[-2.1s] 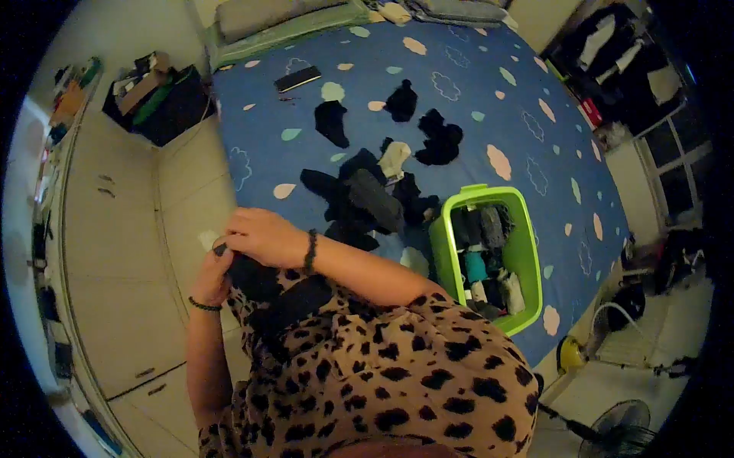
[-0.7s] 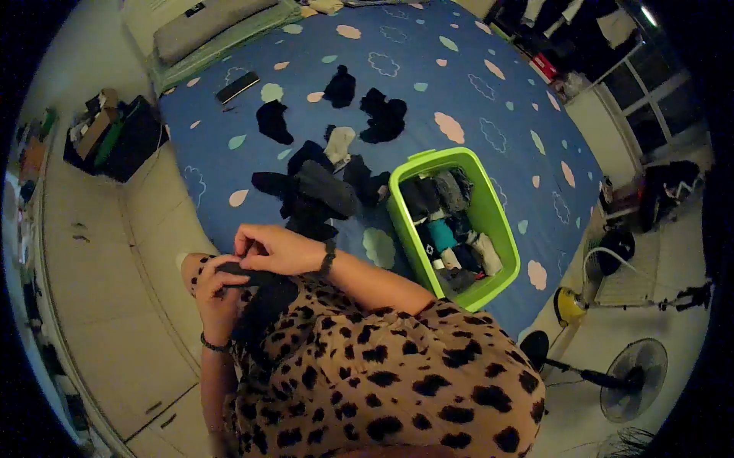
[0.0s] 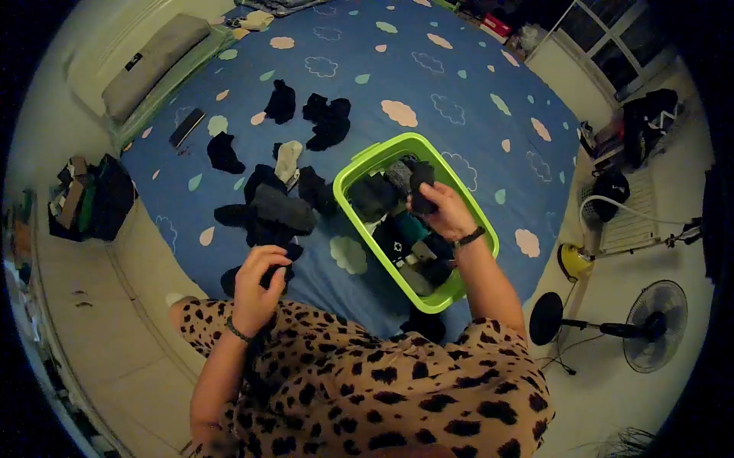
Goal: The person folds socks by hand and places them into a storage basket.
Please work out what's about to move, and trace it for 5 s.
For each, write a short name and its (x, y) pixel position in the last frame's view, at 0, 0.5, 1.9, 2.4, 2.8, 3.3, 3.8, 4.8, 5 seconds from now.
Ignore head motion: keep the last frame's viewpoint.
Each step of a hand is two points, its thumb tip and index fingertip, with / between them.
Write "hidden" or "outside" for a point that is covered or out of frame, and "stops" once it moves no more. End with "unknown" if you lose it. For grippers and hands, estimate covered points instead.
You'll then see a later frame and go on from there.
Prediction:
rolled dark gray sock bundle: (422, 189) (366, 205) (373, 188) (371, 189) (361, 195) (364, 189) (368, 189) (362, 195) (365, 201)
left hand: (284, 273)/(287, 263) (319, 254)/(321, 248) (373, 210)/(373, 212) (377, 215)/(375, 212) (372, 227)/(371, 215) (379, 223)/(376, 212) (379, 224)/(376, 214) (377, 231)/(373, 218) (375, 235)/(369, 223)
right hand: (418, 189)/(408, 189) (364, 207)/(356, 204) (395, 182)/(399, 174) (401, 176)/(401, 167) (379, 200)/(390, 188) (391, 184)/(395, 176) (392, 188)/(401, 173) (379, 197)/(390, 187) (395, 189)/(402, 182)

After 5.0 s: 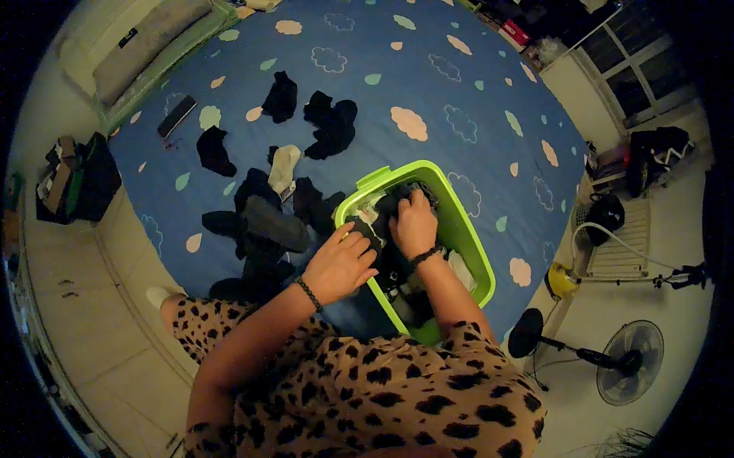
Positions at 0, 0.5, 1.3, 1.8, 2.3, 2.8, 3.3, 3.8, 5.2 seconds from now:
gray ankle sock: (276, 223) (276, 223) (276, 223) (276, 223) (276, 223) (259, 211) (207, 271) (196, 231) (196, 231)
dark charcoal sock: hidden hidden hidden hidden hidden hidden (292, 220) (287, 246) (192, 322)
left hand: (374, 271)/(369, 258) (294, 315)/(297, 302) (274, 311)/(277, 305) (248, 308)/(249, 301) (234, 294)/(231, 286) (204, 281)/(213, 275) (185, 250)/(189, 243) (191, 255)/(189, 252) (172, 314)/(175, 309)
right hand: (397, 215)/(405, 208) (372, 232)/(385, 224) (376, 225)/(386, 215) (374, 216)/(374, 209) (327, 235)/(327, 228) (270, 215)/(276, 209) (216, 288)/(216, 279) (307, 258)/(307, 247) (225, 290)/(223, 286)

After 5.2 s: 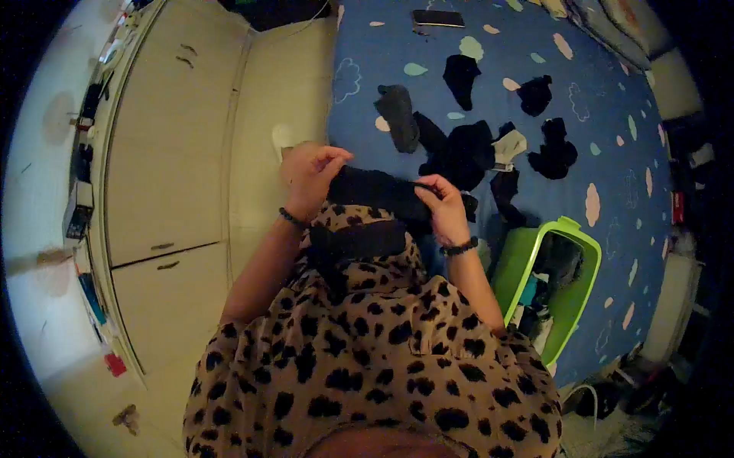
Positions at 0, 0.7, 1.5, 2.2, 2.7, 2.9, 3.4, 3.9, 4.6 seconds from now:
brownish charcoal sock: (361, 240) (361, 240) (396, 175) (378, 128) stops
dark charcoal sock: (378, 190) (336, 196) (334, 192) (343, 193) (334, 188) (333, 189) (347, 213) (328, 219) (323, 220)
left hand: (345, 163)/(350, 161) (304, 191)/(305, 184) (327, 230)/(320, 224) (303, 207)/(294, 199) (309, 200)/(304, 194) (306, 198)/(299, 183) (308, 213)/(309, 212) (315, 221)/(310, 216) (317, 233)/(319, 195)
right hand: (415, 190)/(414, 185) (371, 174)/(366, 173) (400, 157)/(393, 151) (390, 188)/(390, 185) (365, 179)/(366, 170) (357, 170)/(355, 169) (375, 186)/(381, 185) (333, 238)/(334, 206) (329, 249)/(321, 214)

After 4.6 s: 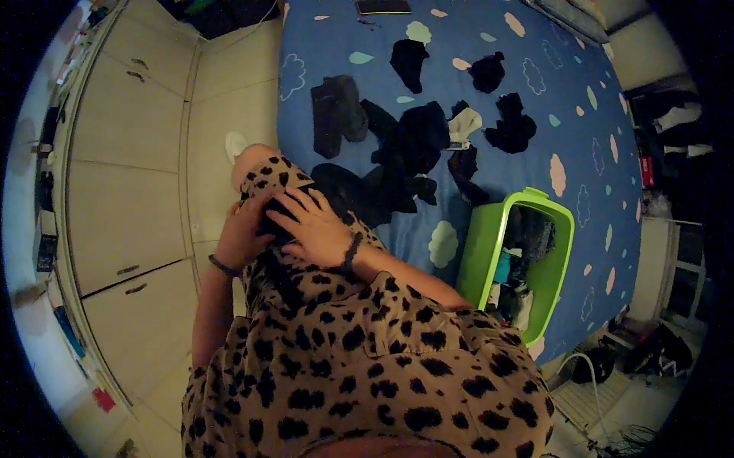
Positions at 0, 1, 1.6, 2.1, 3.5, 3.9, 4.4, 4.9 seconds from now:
black sock: (344, 189) (340, 204) (300, 206) (336, 209) (349, 228) (327, 245) (298, 244) (305, 248)
left hand: (272, 233)/(270, 192) (303, 177)/(331, 173) (251, 164)/(266, 153) (324, 217)/(326, 212) (342, 228)/(353, 219) (302, 252)/(313, 237) (251, 234)/(258, 234) (265, 248)/(265, 246)
right hand: (286, 247)/(274, 212) (340, 182)/(329, 174) (326, 191)/(312, 190) (344, 203)/(345, 203) (361, 239)/(367, 218) (357, 221)/(350, 211) (340, 224)/(336, 221) (356, 220)/(358, 217)

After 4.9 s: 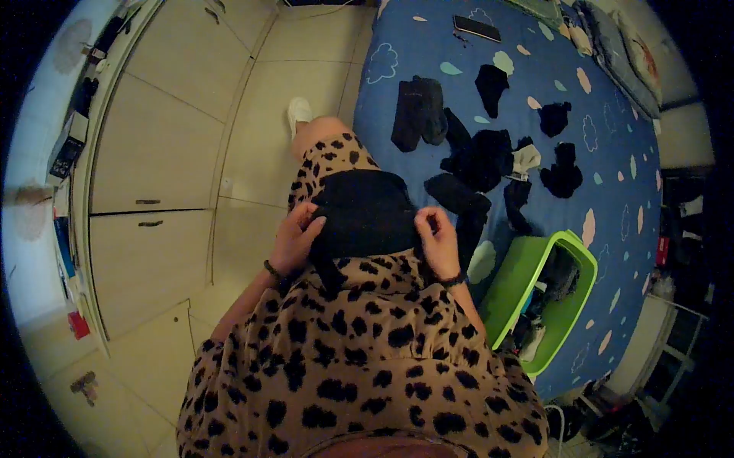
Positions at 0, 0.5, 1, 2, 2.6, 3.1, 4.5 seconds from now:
dark charcoal sock: (362, 185) (365, 180) (375, 158) (371, 155) (351, 161) (354, 178) (409, 137)
left hand: (321, 219)/(320, 217) (315, 196)/(309, 183) (347, 134)/(346, 142) (321, 127)/(329, 130) (330, 141)/(355, 135) (365, 182)/(366, 172) (376, 138)/(377, 105)
right hand: (419, 217)/(420, 215) (400, 162)/(397, 161) (418, 139)/(410, 142) (427, 149)/(412, 141) (374, 174)/(382, 166) (369, 188)/(375, 189) (425, 143)/(421, 116)

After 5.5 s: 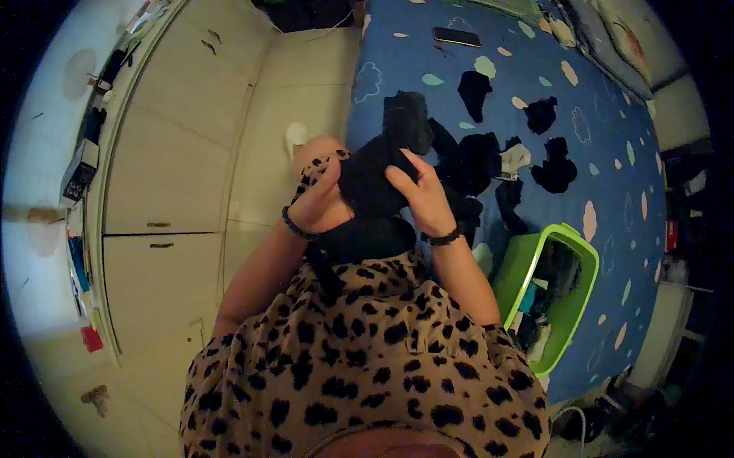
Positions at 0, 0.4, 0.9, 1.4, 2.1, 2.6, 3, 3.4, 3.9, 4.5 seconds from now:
dark charcoal sock: (374, 174) (366, 173) (351, 191) (352, 185) (362, 181) (368, 180) (375, 180) (372, 180) (364, 183) (343, 176)
navy-black sock: (444, 141) (444, 141) (444, 141) (444, 141) (444, 141) (444, 141) (444, 141) (444, 141) (444, 141) (466, 135)
left hand: (336, 158)/(386, 157) (336, 170)/(346, 165) (313, 182)/(317, 186) (313, 188)/(311, 175) (359, 189)/(367, 167) (374, 191)/(381, 155) (377, 192)/(381, 152) (377, 192)/(371, 148) (369, 157)/(366, 157) (383, 189)/(389, 173)
right hand: (399, 160)/(385, 151) (411, 157)/(406, 146) (387, 178)/(390, 175) (391, 174)/(393, 172) (381, 178)/(379, 171) (376, 178)/(378, 179) (399, 176)/(399, 180) (395, 165)/(394, 163) (379, 177)/(378, 171) (466, 142)/(472, 141)

